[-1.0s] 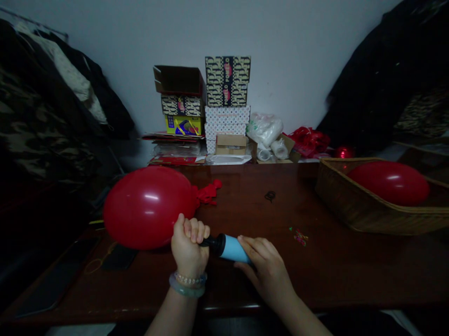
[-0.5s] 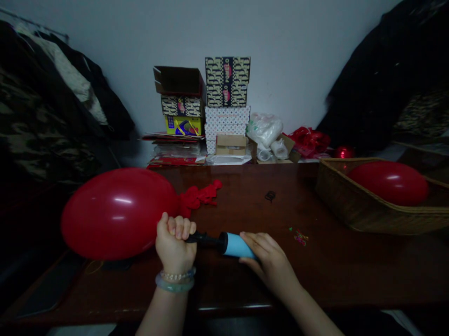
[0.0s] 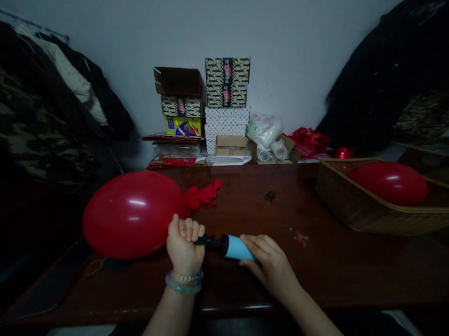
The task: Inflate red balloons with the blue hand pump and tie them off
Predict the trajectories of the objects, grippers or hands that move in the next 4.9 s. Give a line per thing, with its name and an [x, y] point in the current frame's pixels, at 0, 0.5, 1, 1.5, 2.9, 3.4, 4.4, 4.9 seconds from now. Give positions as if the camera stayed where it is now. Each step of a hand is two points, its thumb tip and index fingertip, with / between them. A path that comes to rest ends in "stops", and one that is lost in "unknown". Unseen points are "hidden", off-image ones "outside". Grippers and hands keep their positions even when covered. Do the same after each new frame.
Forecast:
red balloon: [134, 215] [134, 214] [122, 220] [155, 203] [140, 208] [96, 226] [132, 205] [113, 218]
left hand: [180, 215]/[181, 237] [181, 213]/[181, 236] [167, 215]/[165, 236] [187, 214]/[187, 238] [182, 214]/[182, 238] [161, 214]/[160, 238] [180, 213]/[181, 237] [167, 214]/[167, 237]

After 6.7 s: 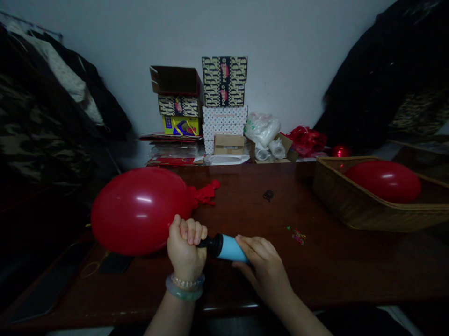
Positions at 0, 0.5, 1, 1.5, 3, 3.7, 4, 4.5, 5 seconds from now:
red balloon: [141, 211] [103, 216] [114, 216] [135, 211] [128, 213] [124, 218] [148, 212] [138, 215] [102, 217]
blue hand pump: [229, 247] [231, 246] [232, 244] [229, 247] [227, 248] [232, 246] [230, 248] [230, 249] [242, 240]
left hand: [183, 214]/[183, 238] [163, 214]/[163, 239] [162, 215]/[161, 239] [181, 215]/[182, 238] [178, 214]/[179, 237] [174, 214]/[173, 236] [183, 214]/[183, 236] [181, 213]/[185, 236] [160, 210]/[176, 222]
right hand: [237, 261]/[235, 237] [240, 258]/[238, 235] [242, 256]/[239, 234] [237, 261]/[235, 238] [236, 262]/[234, 238] [240, 259]/[238, 236] [238, 261]/[235, 238] [237, 262]/[235, 239] [250, 251]/[248, 230]

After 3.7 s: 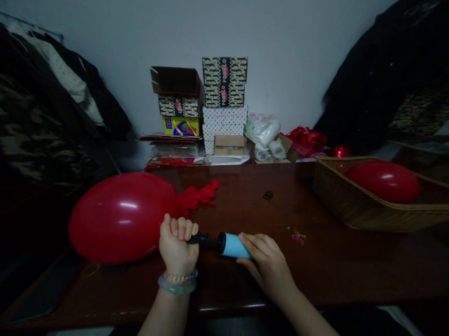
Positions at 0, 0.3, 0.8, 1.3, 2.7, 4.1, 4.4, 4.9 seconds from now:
red balloon: [125, 217] [149, 211] [139, 215] [103, 216] [179, 186] [257, 186] [256, 190] [262, 188]
blue hand pump: [232, 245] [230, 248] [231, 248] [244, 239] [318, 213] [343, 224] stops
left hand: [174, 213]/[173, 236] [183, 213]/[183, 236] [182, 213]/[185, 236] [161, 210]/[177, 222] [214, 219]/[213, 247] [258, 250]/[255, 270] [260, 246]/[255, 268] [257, 237]/[259, 260]
right hand: [241, 259]/[238, 236] [238, 261]/[235, 238] [237, 262]/[235, 238] [251, 251]/[248, 230] [321, 218]/[325, 211] [254, 241]/[248, 231] [260, 234]/[252, 240] [258, 231]/[244, 240]

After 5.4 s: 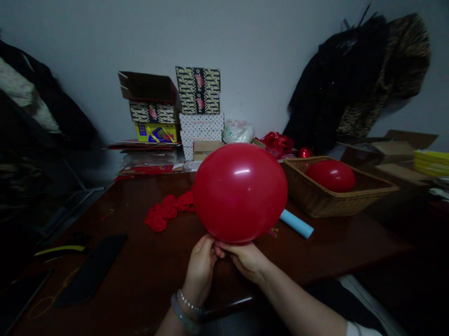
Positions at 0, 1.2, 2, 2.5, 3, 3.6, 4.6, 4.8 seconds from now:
red balloon: [240, 193] [201, 253] [211, 258] [236, 260] [245, 259] [249, 263] [295, 268] [298, 269]
left hand: [214, 234]/[216, 244] [162, 242]/[161, 261] [175, 230]/[174, 245] [213, 221]/[208, 231] [225, 221]/[219, 233] [226, 224]/[220, 238] [284, 220]/[286, 229] [283, 222]/[286, 235]
right hand: [220, 243]/[218, 244] [248, 232]/[247, 202] [270, 204]/[267, 194] [285, 223]/[285, 218] unknown

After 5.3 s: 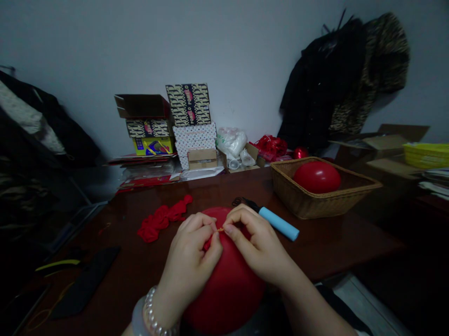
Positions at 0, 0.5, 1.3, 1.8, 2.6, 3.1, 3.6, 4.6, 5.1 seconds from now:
red balloon: [222, 272] [223, 273] [224, 273] [223, 273] [224, 272] [225, 277] [224, 275] [235, 277] [232, 268]
small yellow rubber band: [220, 230] [220, 231] [225, 240] [225, 233] [226, 227] [221, 223] [237, 220] [224, 244] [220, 244]
left hand: [217, 233]/[219, 247] [219, 237]/[220, 251] [218, 239]/[220, 252] [218, 238]/[220, 251] [218, 237]/[220, 251] [221, 241]/[220, 258] [218, 241]/[219, 254] [220, 251]/[223, 262] [216, 254]/[220, 260]
right hand: [229, 226]/[227, 231] [227, 235]/[215, 225] [229, 241]/[231, 244] [233, 225]/[237, 232] [235, 218]/[235, 225] [227, 232]/[222, 223] [230, 238]/[229, 201] [224, 252]/[209, 232] [220, 253]/[206, 235]

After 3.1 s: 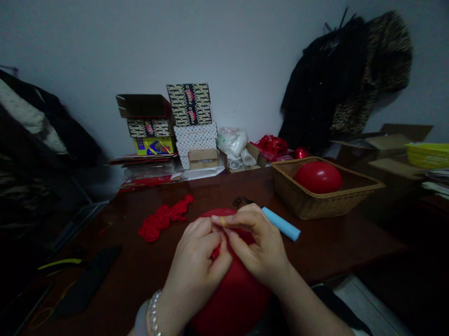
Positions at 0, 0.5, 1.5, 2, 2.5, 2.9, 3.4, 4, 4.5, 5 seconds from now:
red balloon: [228, 277] [227, 275] [238, 278] [235, 268] [225, 267] [225, 267] [226, 263] [226, 264] [228, 265] [223, 279]
small yellow rubber band: [224, 223] [240, 220] [227, 245] [223, 244] [212, 241] [213, 239] [221, 245] [222, 250] [219, 252] [216, 254]
left hand: [224, 241]/[223, 258] [221, 241]/[222, 255] [223, 251]/[226, 262] [219, 254]/[223, 261] [212, 252]/[216, 255] [212, 251]/[216, 250] [202, 237]/[210, 228] [213, 242]/[220, 239] [205, 251]/[215, 253] [199, 255]/[209, 260]
right hand: [230, 232]/[226, 223] [233, 238]/[232, 201] [227, 252]/[212, 232] [223, 254]/[209, 235] [216, 255]/[207, 258] [218, 250]/[208, 253] [223, 244]/[216, 248] [223, 249]/[220, 255] [224, 248]/[216, 250] [224, 246]/[219, 249]

